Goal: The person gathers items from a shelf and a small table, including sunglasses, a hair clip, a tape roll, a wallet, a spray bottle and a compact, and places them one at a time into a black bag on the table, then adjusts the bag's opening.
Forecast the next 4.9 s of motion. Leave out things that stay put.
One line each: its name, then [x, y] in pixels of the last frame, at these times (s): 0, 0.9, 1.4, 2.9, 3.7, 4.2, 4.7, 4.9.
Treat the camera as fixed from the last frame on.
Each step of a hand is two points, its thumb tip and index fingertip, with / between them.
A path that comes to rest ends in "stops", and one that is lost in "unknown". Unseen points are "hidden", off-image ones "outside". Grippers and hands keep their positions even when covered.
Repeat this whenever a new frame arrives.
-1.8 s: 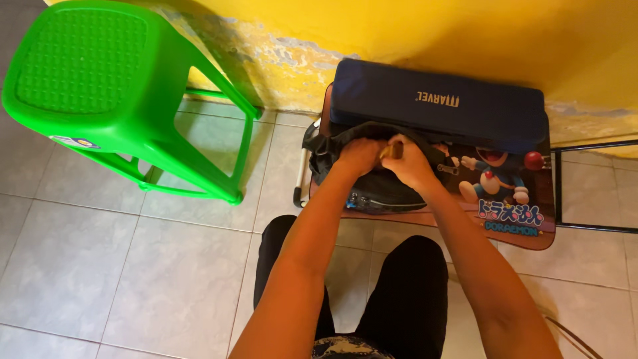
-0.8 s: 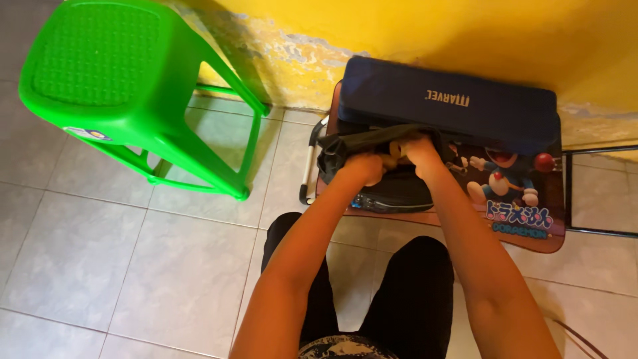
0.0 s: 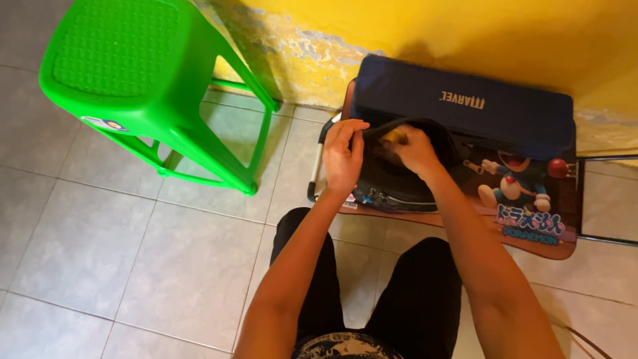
yellow tape roll: [394, 138] [393, 144] [346, 139] [357, 156] [346, 150] [353, 149] [351, 154] hidden
left hand: [358, 131]/[364, 125] [340, 155]/[335, 152] [348, 150]/[346, 152] [338, 149]/[336, 143] [340, 149]/[337, 146] stops
right hand: [385, 143]/[388, 135] [390, 145]/[395, 134] [344, 144]/[352, 124] [355, 156]/[351, 149] [348, 147]/[348, 136] [350, 145]/[356, 133] [342, 150]/[354, 140] [343, 151]/[355, 142]

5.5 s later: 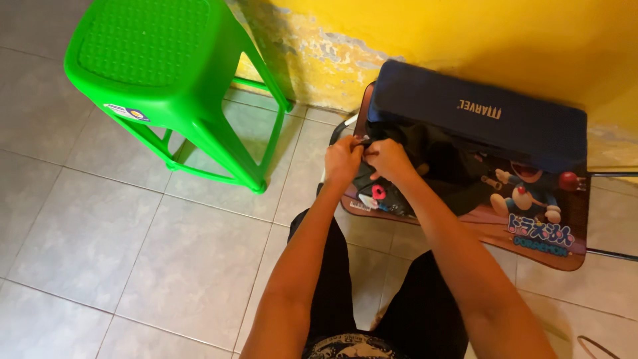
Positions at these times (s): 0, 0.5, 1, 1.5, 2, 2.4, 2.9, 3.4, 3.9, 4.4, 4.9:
dark red hair clip: hidden hidden hidden hidden hidden hidden [407, 166] [431, 155] [430, 157] [439, 154] [439, 154]
small bottle with brown cap: hidden hidden [416, 166] [410, 164] [411, 166] hidden hidden hidden [398, 156] stops
left hand: [361, 146]/[358, 141] [363, 147]/[360, 137] [405, 171]/[397, 165] [389, 185]/[383, 143] [383, 208]/[381, 194] [379, 200]/[382, 198] [380, 195]/[385, 191] [410, 208]/[397, 175] [414, 201]/[415, 184] [396, 216]/[405, 210] [399, 212]/[405, 206]
right hand: [364, 156]/[365, 156] [395, 148]/[389, 144] [429, 180]/[432, 155] [419, 193]/[402, 180] [429, 170]/[423, 160] [395, 182]/[395, 166] [418, 178]/[418, 162] [428, 168]/[432, 158] [434, 167]/[433, 156] [395, 184]/[392, 174] [396, 179]/[397, 176]

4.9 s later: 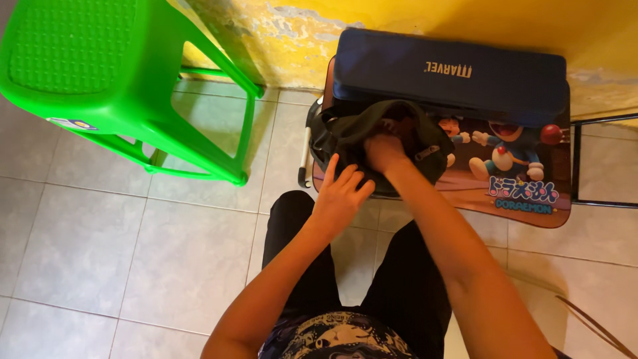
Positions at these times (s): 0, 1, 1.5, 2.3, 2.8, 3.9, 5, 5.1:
black bag: [379, 148] [373, 141] [375, 135] [373, 135] [373, 136] [372, 137] [384, 150] [385, 149]
dark sunglasses: hidden [514, 136] [499, 144] [460, 138] [496, 133] [446, 128] hidden hidden
left hand: [363, 191]/[367, 184] [426, 155]/[414, 138] [426, 141]/[419, 118] [425, 129]/[414, 101] [439, 135]/[431, 79] [443, 115]/[428, 99] [374, 160]/[372, 113] [380, 168]/[379, 107]
right hand: [370, 154]/[371, 150] [523, 129]/[537, 119] [504, 136]/[517, 125] [462, 158]/[453, 143] [513, 125]/[525, 107] [453, 134]/[453, 125] [397, 161]/[407, 108] [396, 169]/[408, 106]

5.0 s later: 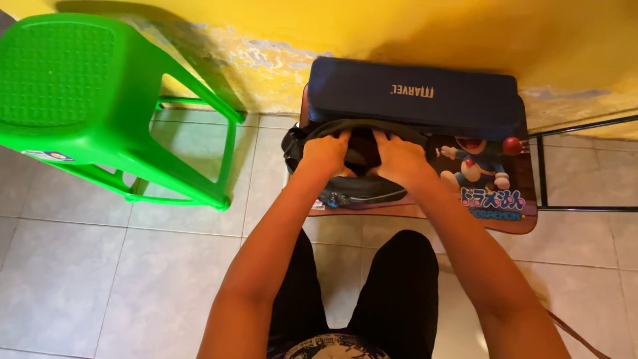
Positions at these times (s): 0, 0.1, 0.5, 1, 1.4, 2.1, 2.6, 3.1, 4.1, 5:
left hand: [350, 178]/[345, 133] [355, 184]/[350, 127] [353, 184]/[355, 130] [369, 147]/[374, 131] [369, 148]/[378, 135] [357, 141]/[370, 93] outside unknown
right hand: [371, 177]/[376, 127] [369, 185]/[376, 125] [369, 173]/[369, 128] [374, 143]/[371, 118] [372, 153]/[376, 132] [357, 140]/[383, 109] outside unknown

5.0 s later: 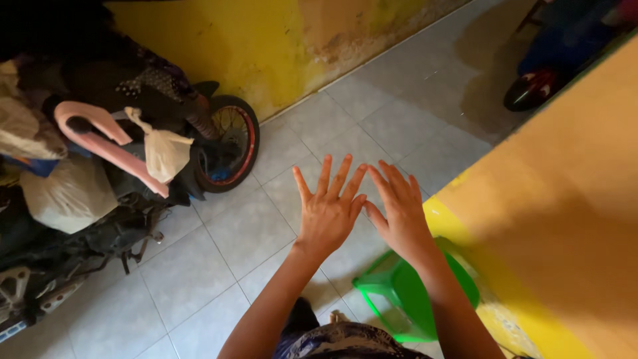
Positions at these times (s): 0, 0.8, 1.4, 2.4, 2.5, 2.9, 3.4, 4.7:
left hand: [364, 194]/[364, 164] [353, 46]/[361, 18] outside outside outside outside outside outside
right hand: [365, 205]/[372, 169] [354, 50]/[367, 24] outside outside outside outside outside outside

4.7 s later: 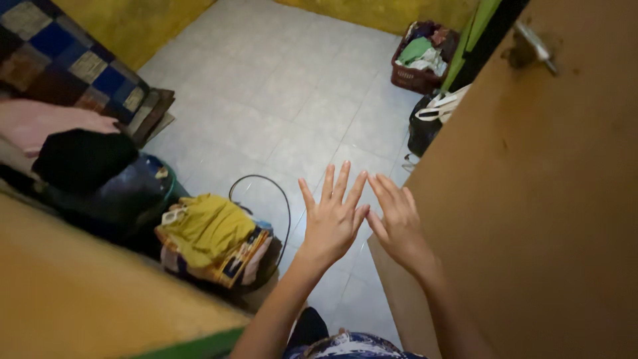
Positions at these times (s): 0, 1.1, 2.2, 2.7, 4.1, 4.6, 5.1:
left hand: [368, 207]/[363, 172] [357, 43]/[363, 20] outside outside outside outside outside
right hand: [367, 213]/[374, 178] [360, 46]/[368, 29] outside outside outside outside outside

